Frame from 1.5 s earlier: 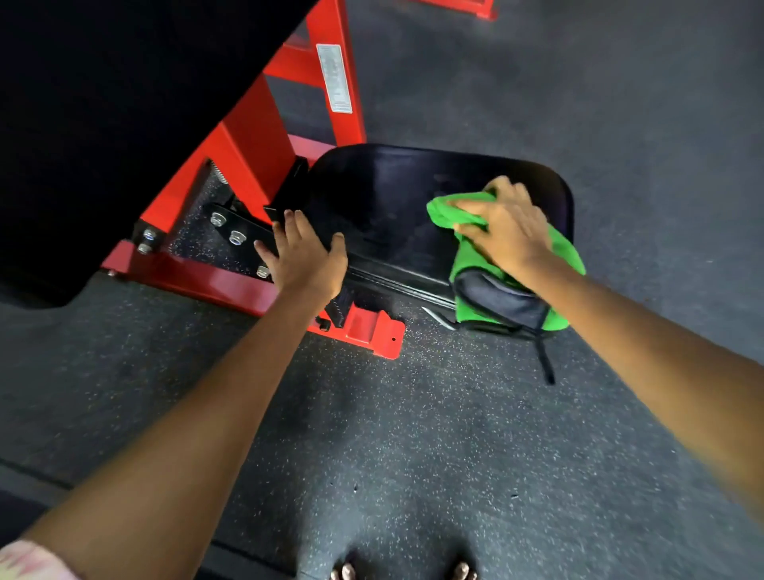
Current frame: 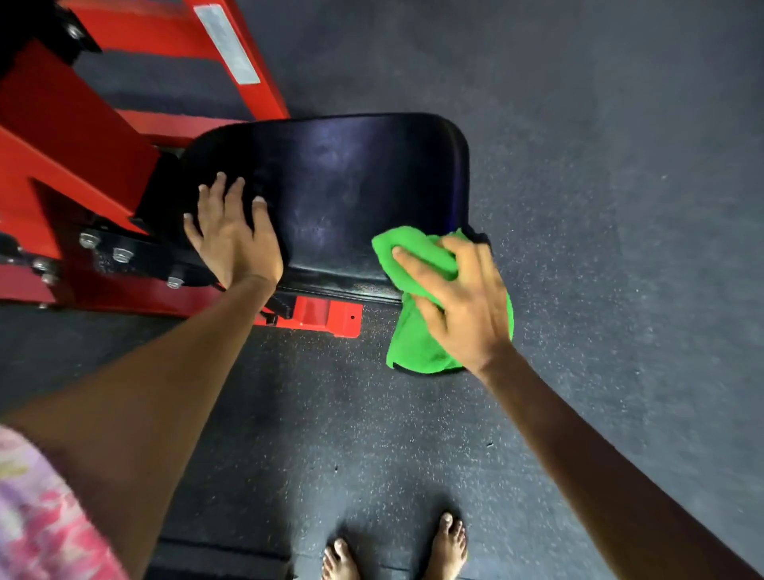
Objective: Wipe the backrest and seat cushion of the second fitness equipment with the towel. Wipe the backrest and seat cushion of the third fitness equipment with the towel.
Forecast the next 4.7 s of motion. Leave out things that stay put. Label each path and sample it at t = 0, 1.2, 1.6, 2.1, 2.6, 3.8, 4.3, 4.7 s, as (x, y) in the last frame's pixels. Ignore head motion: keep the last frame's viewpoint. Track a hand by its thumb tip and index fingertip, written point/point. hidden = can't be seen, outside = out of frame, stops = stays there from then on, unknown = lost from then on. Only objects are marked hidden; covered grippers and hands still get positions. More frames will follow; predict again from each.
green microfiber towel: (439, 299) hidden hidden hidden hidden outside outside outside

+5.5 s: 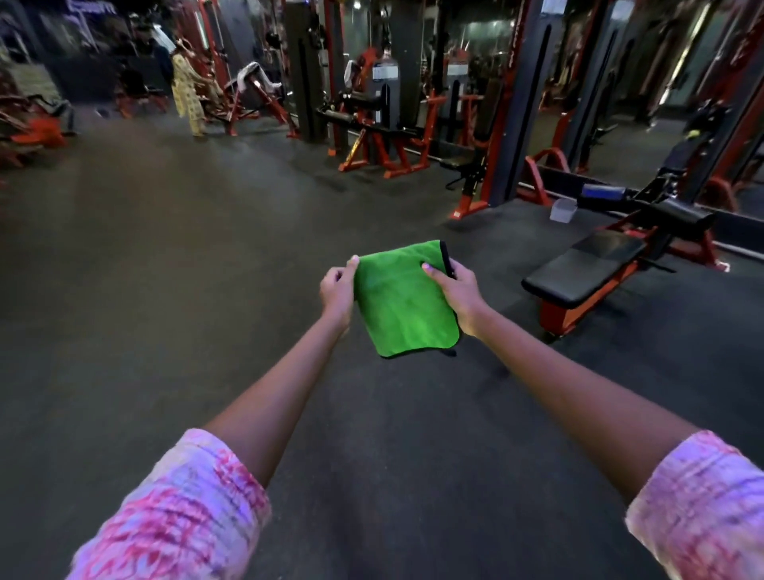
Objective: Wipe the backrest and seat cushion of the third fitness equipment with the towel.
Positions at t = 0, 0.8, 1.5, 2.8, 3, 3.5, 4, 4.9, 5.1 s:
green microfiber towel: (406, 299) (424, 188) (429, 157) (427, 121) (433, 119) (443, 114) (459, 104) (490, 84) (492, 85)
left hand: (357, 259)/(351, 277) (398, 167)/(402, 170) (420, 139)/(417, 137) (424, 113)/(426, 109) (431, 112)/(434, 109) (444, 106)/(446, 101) (461, 98)/(461, 98) (490, 76)/(488, 75) (492, 70)/(495, 71)
right hand: (422, 269)/(424, 261) (433, 171)/(432, 169) (439, 144)/(440, 143) (435, 113)/(435, 113) (439, 108)/(440, 112) (447, 101)/(448, 104) (464, 94)/(466, 97) (496, 73)/(499, 73) (498, 73)/(500, 72)

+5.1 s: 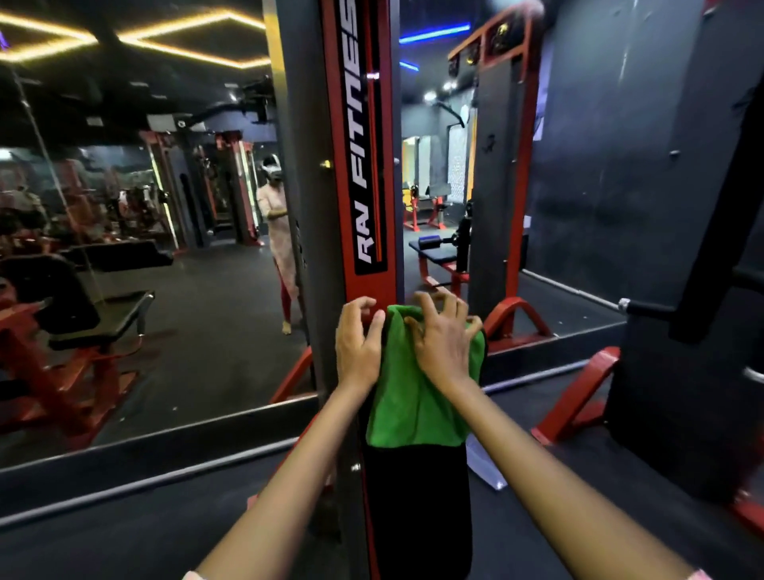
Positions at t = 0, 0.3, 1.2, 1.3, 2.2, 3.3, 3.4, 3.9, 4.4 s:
green microfiber towel: (421, 380) (419, 383) (432, 378) (430, 376) (406, 406) (411, 436) (399, 432) (390, 480) (394, 484)
left hand: (381, 310)/(379, 307) (361, 311)/(383, 311) (358, 317)/(367, 309) (359, 317)/(366, 310) (356, 321)/(385, 327) (371, 327)/(388, 331) (373, 327)/(388, 332) (384, 330)/(385, 333) (393, 334)/(384, 328)
right hand: (413, 317)/(413, 303) (375, 344)/(401, 321) (406, 340)/(409, 315) (412, 329)/(418, 310) (388, 381)/(396, 347) (418, 390)/(439, 367) (391, 402)/(407, 371) (380, 440)/(397, 409) (396, 441)/(418, 415)

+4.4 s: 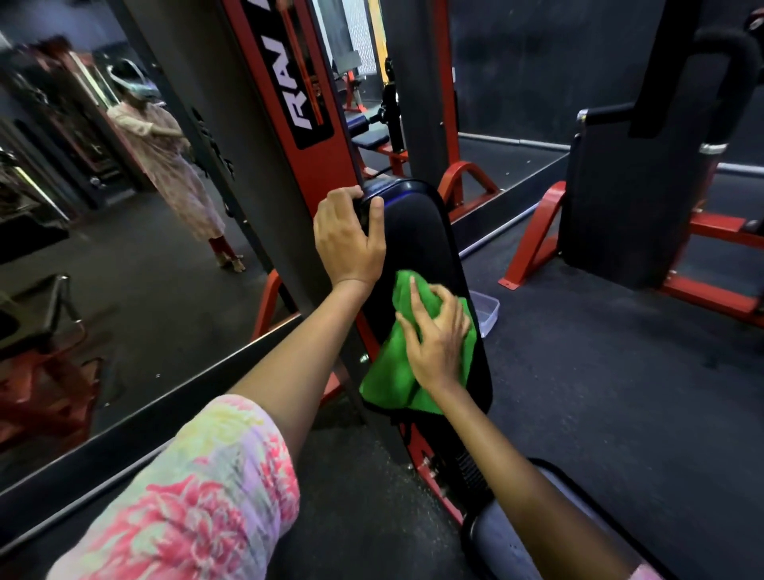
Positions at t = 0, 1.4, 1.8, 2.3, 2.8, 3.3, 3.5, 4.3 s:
green microfiber towel: (418, 350) (435, 366) (432, 388) (443, 400) (441, 387) (437, 388) (436, 415) (432, 414)
left hand: (373, 197)/(359, 198) (430, 237)/(425, 201) (437, 254)/(421, 207) (454, 297)/(455, 245) (452, 302)/(450, 248) (452, 304)/(451, 253) (452, 304)/(452, 254) (457, 332)/(467, 299)
right hand: (407, 312)/(422, 280) (422, 322)/(456, 295) (435, 340)/(458, 319) (459, 353)/(474, 346) (454, 341)/(468, 335) (450, 345)/(471, 335) (440, 379)/(461, 365) (431, 384)/(447, 364)

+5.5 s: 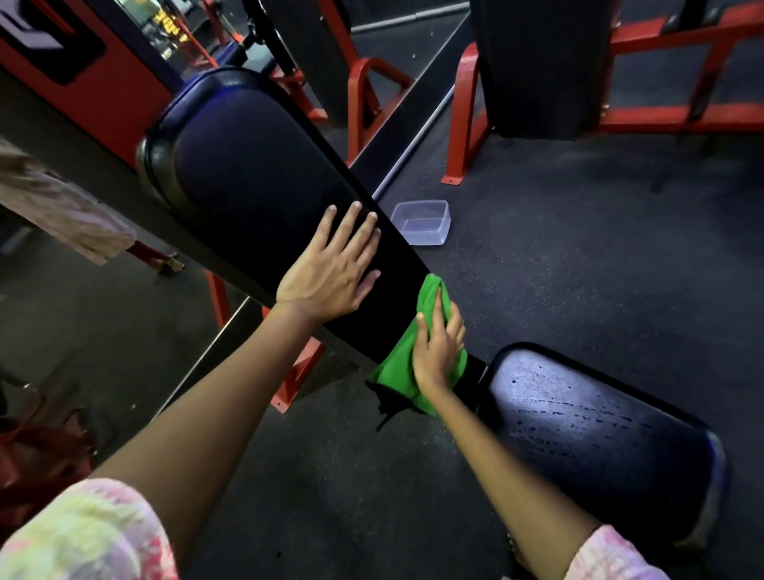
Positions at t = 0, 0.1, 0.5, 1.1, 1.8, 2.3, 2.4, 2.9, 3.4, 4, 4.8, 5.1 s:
green microfiber towel: (421, 350) (420, 363) (427, 331) (438, 310) (364, 193) (373, 174) (345, 141) (390, 192) (423, 239) (463, 293) (376, 179) (357, 152)
left hand: (380, 266)/(374, 219) (380, 267)/(374, 219) (378, 263)/(377, 216) (362, 262)/(372, 216) (283, 117)/(200, 71) (266, 104)/(199, 73) (261, 99)/(198, 71) (262, 94)/(199, 71) (262, 97)/(201, 74) (261, 104)/(201, 70) (254, 105)/(205, 69) (250, 111)/(196, 70)
right hand: (419, 312)/(436, 294) (427, 328)/(445, 312) (431, 298)/(444, 274) (414, 253)/(412, 241) (321, 131)/(311, 112) (328, 126)/(303, 111) (298, 93)/(271, 76) (346, 151)/(324, 132) (392, 204)/(369, 194) (434, 256)/(415, 252) (339, 163)/(309, 116) (324, 131)/(284, 78)

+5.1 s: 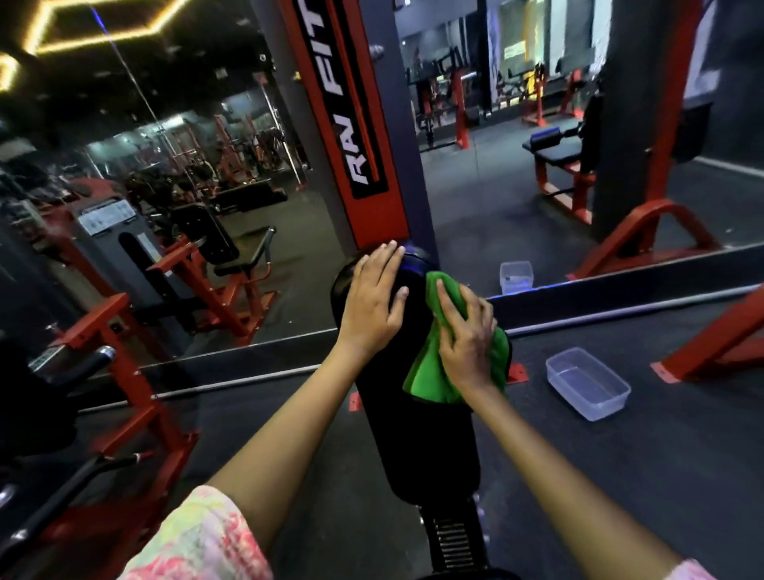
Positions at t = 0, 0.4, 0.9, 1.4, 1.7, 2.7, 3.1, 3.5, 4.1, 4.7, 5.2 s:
green microfiber towel: (455, 343) (455, 310) (423, 296) (396, 297) (376, 315) (384, 392) (386, 396) (392, 415) (402, 476) (404, 483) (391, 428)
left hand: (403, 284)/(397, 247) (396, 299)/(366, 255) (384, 314)/(337, 264) (366, 339)/(322, 298) (372, 374)/(331, 333) (386, 453)/(353, 406) (397, 481)/(364, 430) (406, 498)/(374, 456) (409, 529)/(390, 482) (387, 534)/(390, 487) (381, 464)/(379, 426)
right hand: (447, 314)/(442, 275) (425, 265)/(410, 235) (384, 263)/(367, 239) (363, 280)/(347, 260) (347, 314)/(339, 306) (349, 386)/(352, 373) (355, 382)/(346, 368) (367, 397)/(354, 384) (370, 461)/(375, 446) (373, 475)/(379, 461) (368, 407)/(352, 397)

